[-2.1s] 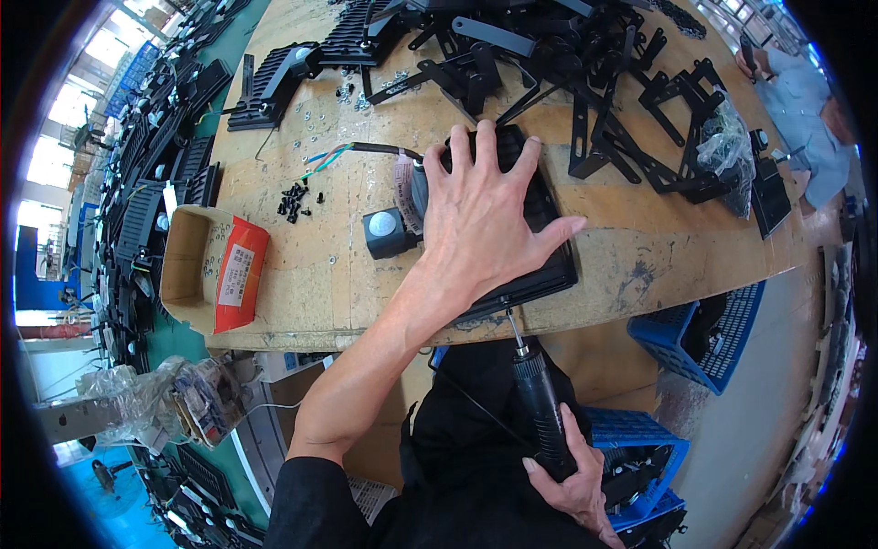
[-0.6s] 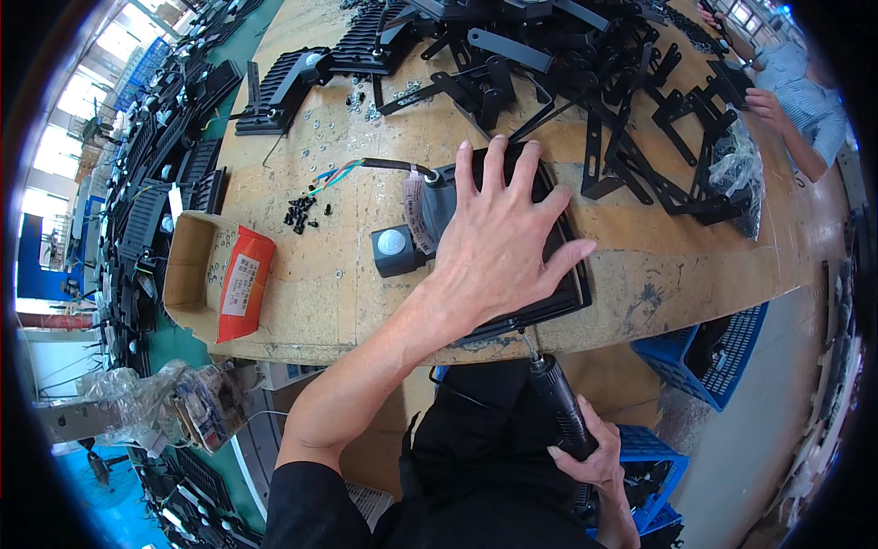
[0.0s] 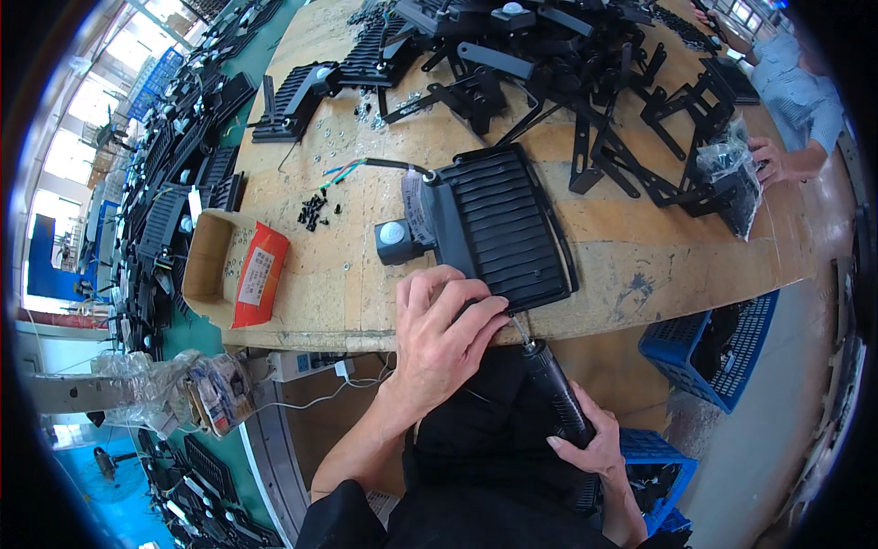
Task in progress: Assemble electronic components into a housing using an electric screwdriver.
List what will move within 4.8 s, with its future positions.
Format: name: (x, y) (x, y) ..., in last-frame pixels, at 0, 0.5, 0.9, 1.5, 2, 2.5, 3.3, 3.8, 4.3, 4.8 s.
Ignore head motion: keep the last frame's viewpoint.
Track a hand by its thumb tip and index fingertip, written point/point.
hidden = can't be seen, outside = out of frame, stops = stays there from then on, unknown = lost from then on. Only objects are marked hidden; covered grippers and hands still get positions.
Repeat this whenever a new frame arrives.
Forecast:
black electric screwdriver: (556, 391) (553, 392) (554, 390) (560, 380) (558, 381) (552, 388) (570, 380) (584, 374) (577, 387) (555, 406)
left hand: (495, 320)/(500, 303) (491, 318)/(498, 306) (485, 315)/(491, 305) (492, 344)/(508, 329) (499, 289)/(501, 280) (501, 294)/(505, 288) (575, 267)/(553, 186) (578, 289)/(552, 198) (578, 288)/(552, 199) (583, 280)/(554, 206)
right hand: (549, 443)/(570, 382) (551, 449)/(563, 389) (555, 448)/(561, 386) (564, 440)/(566, 379) (557, 441)/(566, 379) (551, 447)/(564, 386) (568, 435)/(580, 375) (592, 432)/(596, 368) (577, 443)/(594, 381) (548, 470)/(563, 409)

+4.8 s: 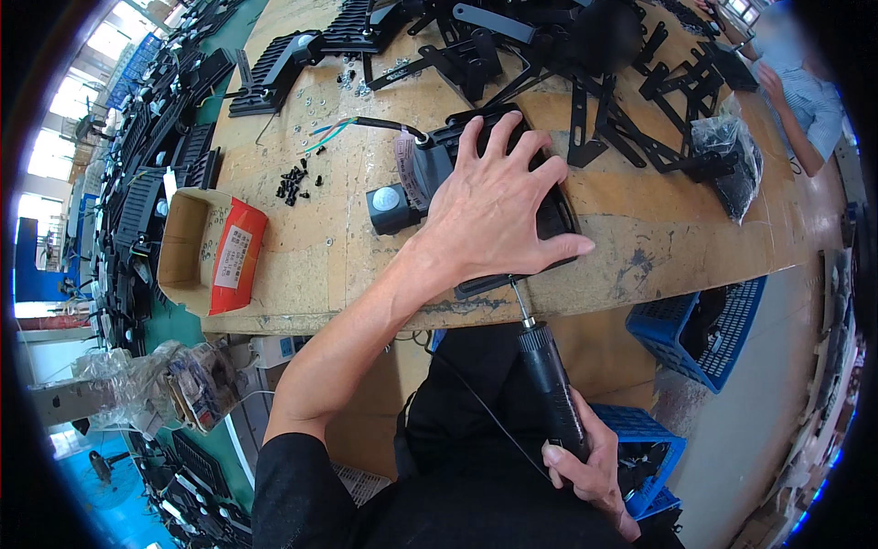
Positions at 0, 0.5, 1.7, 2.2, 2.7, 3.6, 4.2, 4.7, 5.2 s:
black electric screwdriver: (551, 387) (555, 396) (614, 326) (607, 333) (633, 316) (606, 236) (564, 237) (573, 222) (575, 232)
black floodlight housing with sensor: (491, 203) (497, 197) (449, 274) (191, 511) (186, 513) hidden hidden hidden hidden
black floodlight housing with sensor: (273, 74) (273, 74) (273, 74) (273, 74) (273, 74) (273, 74) (262, 88) (283, 105) (365, 173)
left hand: (582, 255)/(551, 177) (581, 236)/(563, 188) (406, 320)/(391, 305) (225, 545)/(222, 547) (205, 546)/(212, 548) (328, 222)/(321, 197) (238, 110)/(235, 113) unknown
right hand: (547, 454)/(559, 390) (596, 441)/(532, 400) (614, 364)/(608, 352) (611, 347)/(608, 367) (613, 330)/(605, 342) (593, 304)/(602, 253) (545, 313)/(569, 246) (554, 299)/(576, 225) (554, 301)/(567, 233)

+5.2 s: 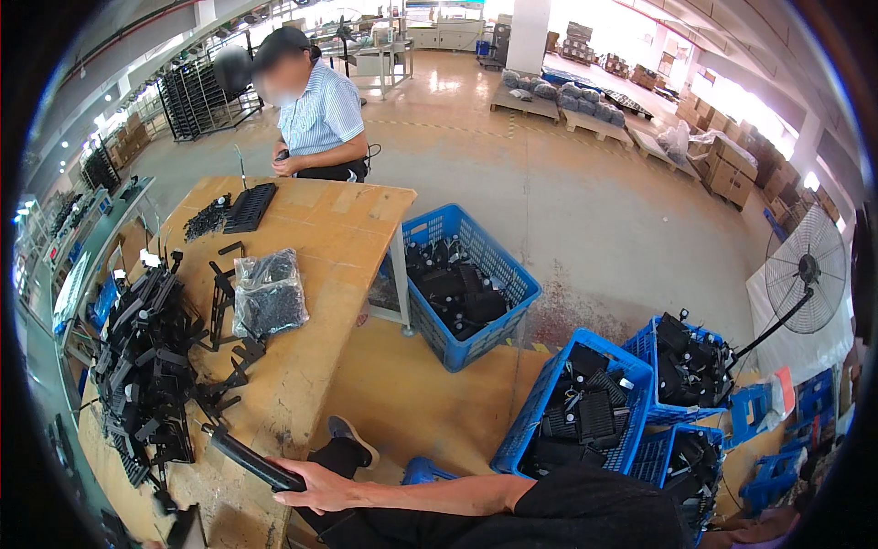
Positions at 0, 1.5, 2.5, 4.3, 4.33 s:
black electric screwdriver: (255, 463) (309, 474) (306, 475) (325, 477) (325, 477)
black floodlight housing with sensor: (185, 527) (212, 515) stops
black U-shaped metal bracket: (156, 488) (156, 488) (149, 517) (232, 525) (232, 525)
left hand: (146, 543)/(159, 546) (195, 501)/(173, 489) (149, 518)/(160, 527) outside outside
right hand: (278, 498)/(264, 460) (333, 505)/(331, 488) (330, 506)/(324, 488) (353, 507)/(355, 493) (354, 508)/(356, 494)

